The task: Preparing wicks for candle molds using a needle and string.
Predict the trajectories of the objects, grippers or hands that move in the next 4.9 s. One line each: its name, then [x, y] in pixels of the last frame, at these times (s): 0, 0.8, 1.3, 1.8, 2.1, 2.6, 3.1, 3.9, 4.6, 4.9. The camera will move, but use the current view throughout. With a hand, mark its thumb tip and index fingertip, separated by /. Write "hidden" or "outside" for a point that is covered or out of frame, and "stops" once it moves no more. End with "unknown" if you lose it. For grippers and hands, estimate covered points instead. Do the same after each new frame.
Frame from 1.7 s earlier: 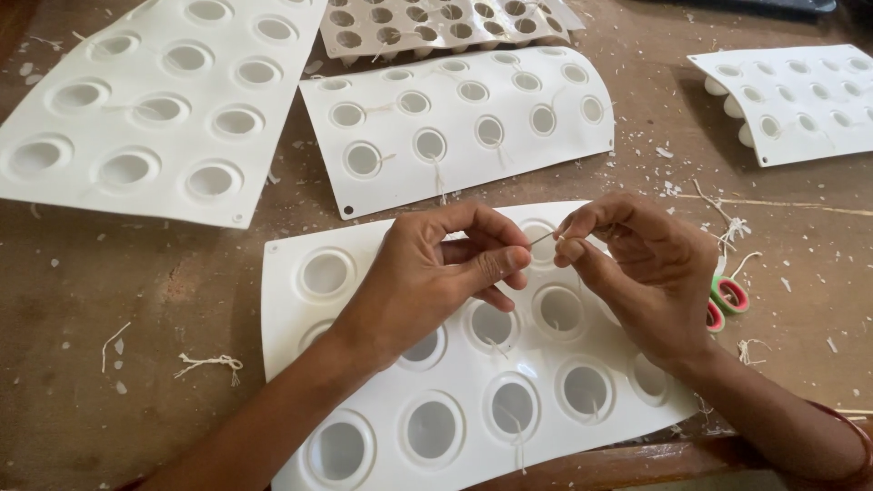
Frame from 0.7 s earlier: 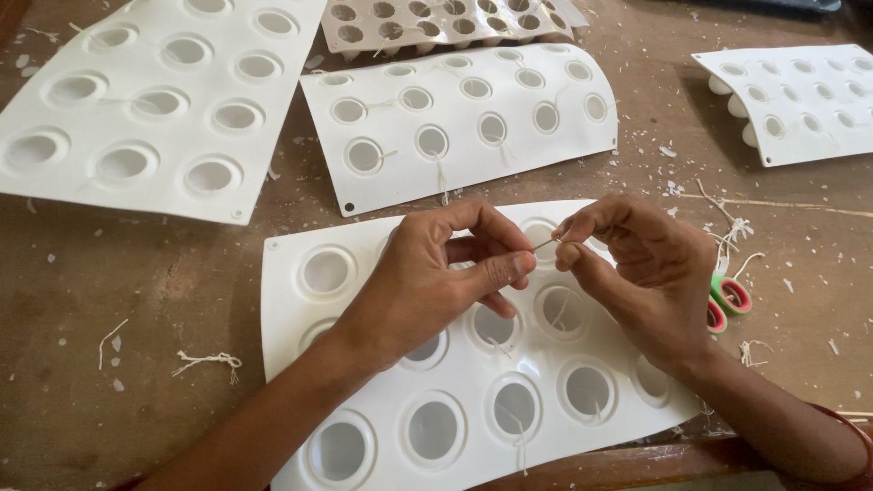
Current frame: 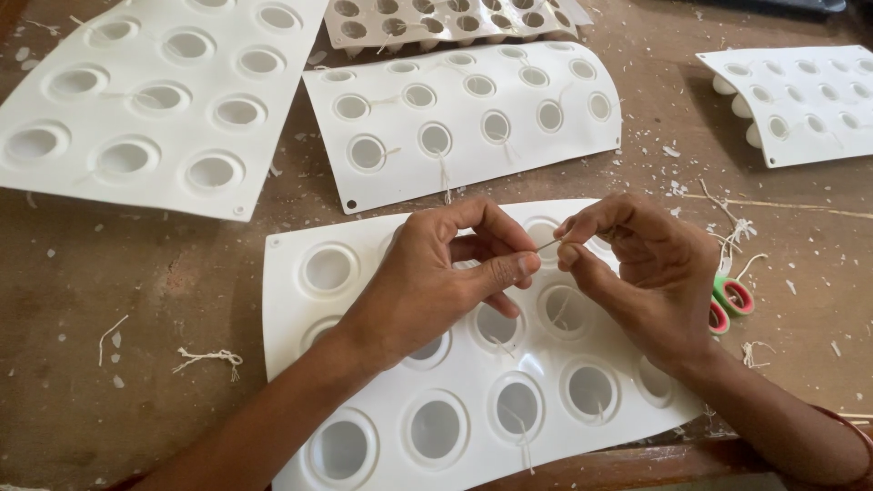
long metal needle: [539, 248] [537, 249] [537, 245] [497, 228] [494, 231] [494, 233] [505, 238] [517, 230] [568, 387] [578, 415]
white wick string: [563, 243] [558, 242] [552, 242] [546, 249] [544, 253] [541, 258] [540, 260] [576, 295] [639, 481] [622, 421]
left hand: [536, 263]/[529, 258] [536, 265]/[529, 257] [536, 264]/[526, 257] [530, 241]/[532, 251] [536, 259]/[529, 262] [531, 260]/[529, 265] [529, 256]/[524, 275] [506, 244]/[549, 254] [570, 415]/[565, 402] [574, 437]/[571, 428]
right hand: [570, 258]/[573, 237] [567, 253]/[569, 231] [564, 254]/[563, 233] [561, 259]/[556, 240] [555, 268]/[553, 243] [551, 266]/[557, 251] [544, 264]/[546, 247] [576, 246]/[569, 232] [683, 404]/[673, 404] [641, 417]/[641, 405]

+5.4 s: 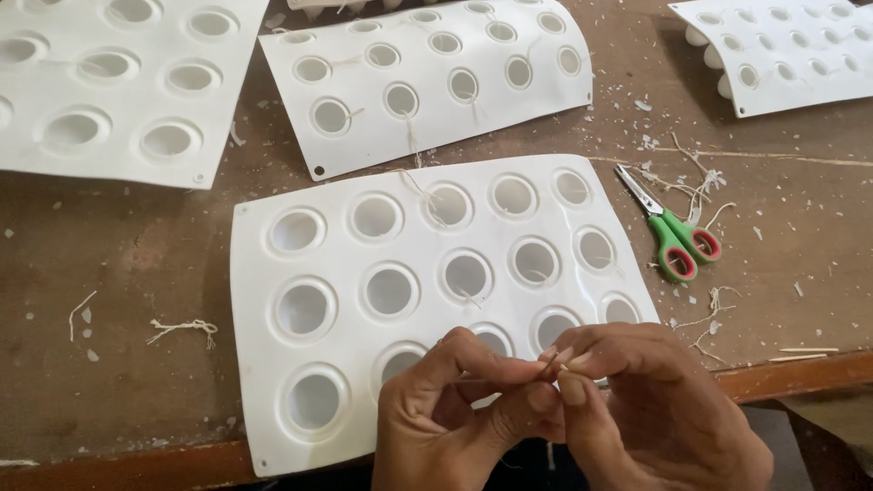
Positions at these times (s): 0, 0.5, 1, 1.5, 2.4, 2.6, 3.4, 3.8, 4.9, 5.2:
long metal needle: [544, 371] [545, 373] [545, 375] [545, 375] [546, 373] [546, 373] [550, 375] [541, 373] [495, 395] [552, 378]
white wick string: [562, 371] [560, 369] [542, 442] [552, 434] [563, 359] [563, 359] [549, 438] [562, 367] [558, 375] [556, 372]
left hand: [546, 393]/[533, 381] [546, 396]/[533, 385] [550, 400]/[536, 385] [549, 396]/[532, 389] [552, 398]/[537, 387] [552, 395]/[537, 383] [554, 389]/[543, 382] [544, 378]/[534, 357] [554, 370]/[530, 375] [546, 370]/[532, 370]
right hand: [574, 377]/[585, 352] [571, 373]/[581, 349] [571, 368]/[576, 348] [571, 368]/[569, 351] [573, 372]/[575, 351] [572, 368]/[569, 351] [568, 363]/[569, 347] [575, 364]/[572, 351] [549, 380]/[545, 363] [550, 371]/[550, 358]

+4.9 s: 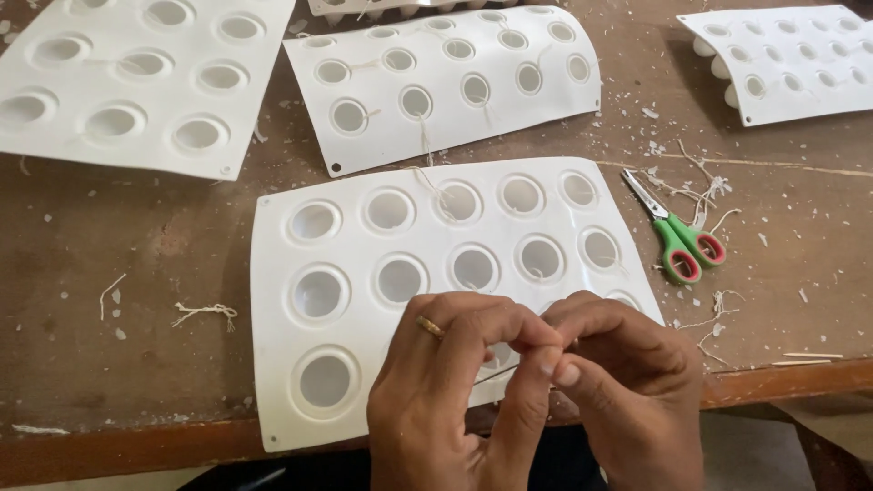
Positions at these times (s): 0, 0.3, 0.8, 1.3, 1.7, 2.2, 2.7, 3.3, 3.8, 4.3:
long metal needle: [502, 371] [556, 356] [567, 350] [525, 309] [505, 324] [479, 320] [475, 395] [512, 468] [649, 271] [657, 260]
white wick string: [562, 353] [560, 351] [583, 362] [578, 371] [561, 388] [553, 404] [539, 420] [548, 453] [645, 320] [643, 315]
folded scrap of white string: [432, 190] [432, 190] [432, 190] [432, 190] [432, 190] [432, 190] [432, 190] [432, 190] [432, 190] [441, 170]
left hand: [558, 343]/[536, 347] [550, 342]/[538, 345] [558, 357]/[549, 361] [552, 377]/[543, 363] [530, 358]/[540, 353] [549, 379]/[542, 379] [554, 391]/[545, 367] [561, 438]/[547, 433] [403, 294]/[407, 278] [425, 166]/[425, 166]
right hand: [553, 362]/[549, 346] [554, 354]/[555, 342] [598, 352]/[609, 331] [609, 351]/[613, 351] [585, 371]/[599, 367] [555, 381]/[573, 367] [564, 381]/[566, 381] [559, 439]/[558, 411] [665, 298]/[659, 285] [672, 291]/[663, 279]

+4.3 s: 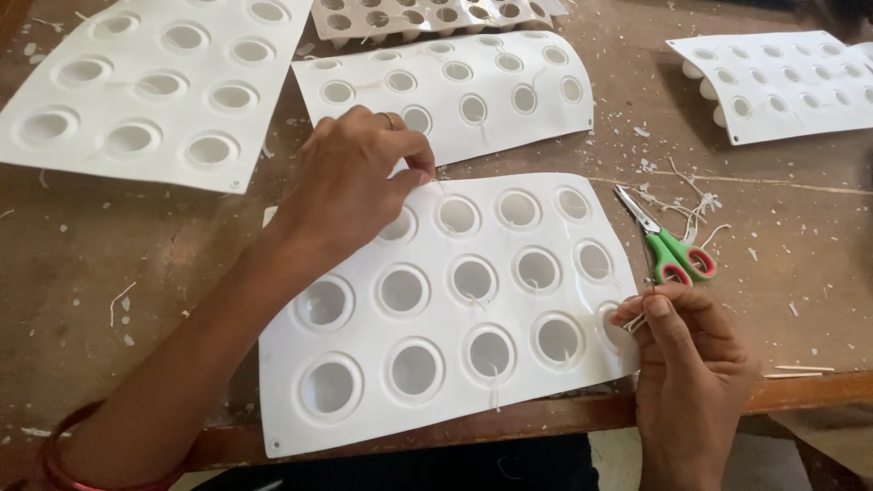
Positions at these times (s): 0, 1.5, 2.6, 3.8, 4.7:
long metal needle: [647, 270] [693, 294] [561, 358] stops
white wick string: [634, 323] [689, 343] [624, 394] [624, 391] [612, 384]
large white silicone mold with fifteen round cavities: [472, 280] [470, 267] [487, 228] stops
folded scrap of white string: [439, 184] [379, 137] stops
left hand: [424, 181]/[424, 181] [444, 373]/[434, 334] [440, 280]/[467, 288] [443, 285]/[466, 293] [451, 291]/[470, 309]
right hand: [661, 300]/[653, 288] [714, 325]/[704, 324] [630, 383]/[642, 376] [629, 398]/[639, 377] [616, 375]/[633, 360]

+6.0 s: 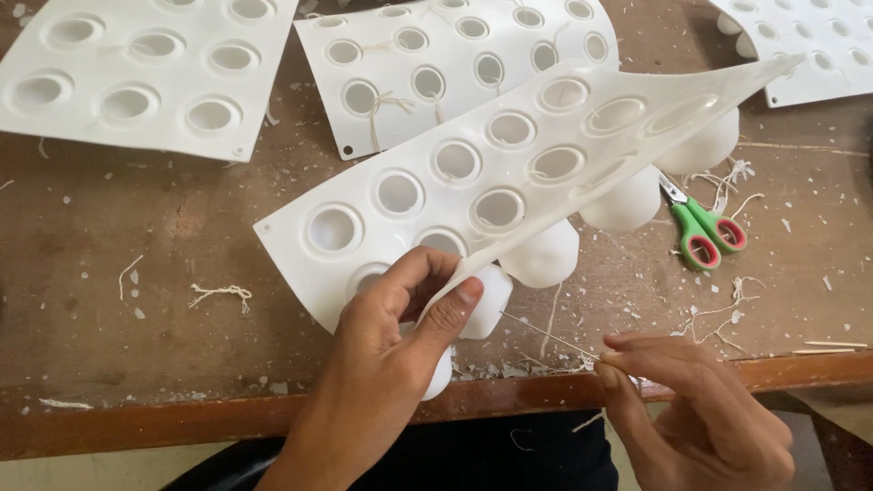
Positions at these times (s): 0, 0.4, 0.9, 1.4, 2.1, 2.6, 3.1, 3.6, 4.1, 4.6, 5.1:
long metal needle: [551, 337] [547, 335] [543, 337] [546, 336] [573, 340] [552, 330] [564, 337] [558, 337] [552, 334] stops
white wick string: [589, 421] [583, 416] [578, 417] [585, 434] [611, 420] [594, 416] [601, 433] [608, 444] [601, 428] [584, 429] [584, 431]
left hand: [477, 282]/[482, 293] [479, 288]/[482, 297] [496, 298]/[494, 300] [488, 296]/[480, 276] [478, 276]/[486, 262] [508, 321]/[483, 263] [502, 311]/[489, 267] [503, 308]/[487, 273] [502, 309]/[489, 277] [509, 312]/[495, 279] [518, 320]/[495, 281]
right hand: [611, 364]/[616, 352] [604, 360]/[613, 349] [592, 357]/[605, 344] [600, 363]/[612, 352] [634, 368]/[641, 354] [600, 366]/[613, 339] [605, 364]/[616, 346] [598, 363]/[612, 349] [596, 357]/[607, 339] [588, 358]/[601, 340] [589, 353]/[601, 335]

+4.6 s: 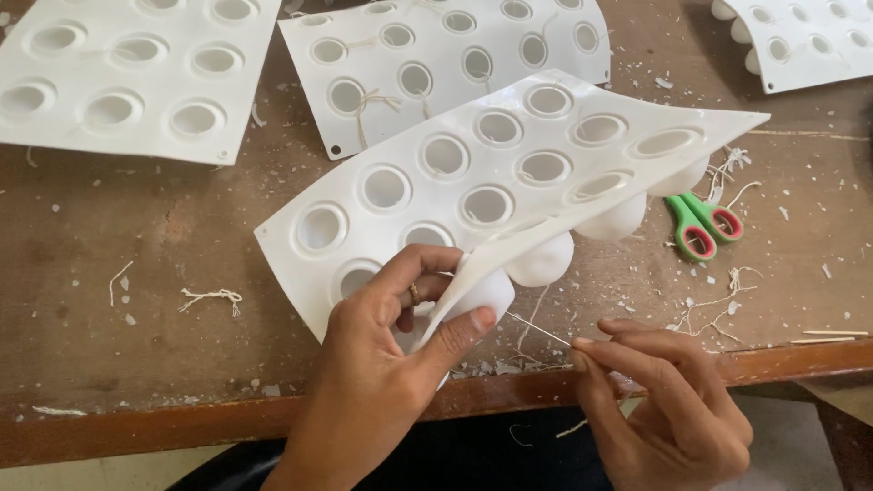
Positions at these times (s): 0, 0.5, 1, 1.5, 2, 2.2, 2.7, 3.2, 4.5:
white wick string: [573, 428] [574, 430] [569, 420] [557, 422] [555, 385] [567, 390] [538, 399] [536, 401] [515, 405]
left hand: [491, 311]/[479, 278] [502, 319]/[481, 280] [506, 325]/[485, 276] [517, 340]/[496, 279] [523, 321]/[511, 280] [499, 313]/[501, 278] [477, 316]/[501, 274] [494, 326]/[508, 294] [466, 310]/[473, 306]
right hand: [577, 356]/[589, 338] [579, 351]/[590, 333] [568, 350]/[579, 333] [553, 337]/[557, 321] [550, 327]/[536, 308] [545, 328]/[534, 315] [528, 338]/[527, 308] [535, 342]/[533, 305] [510, 345]/[505, 335]

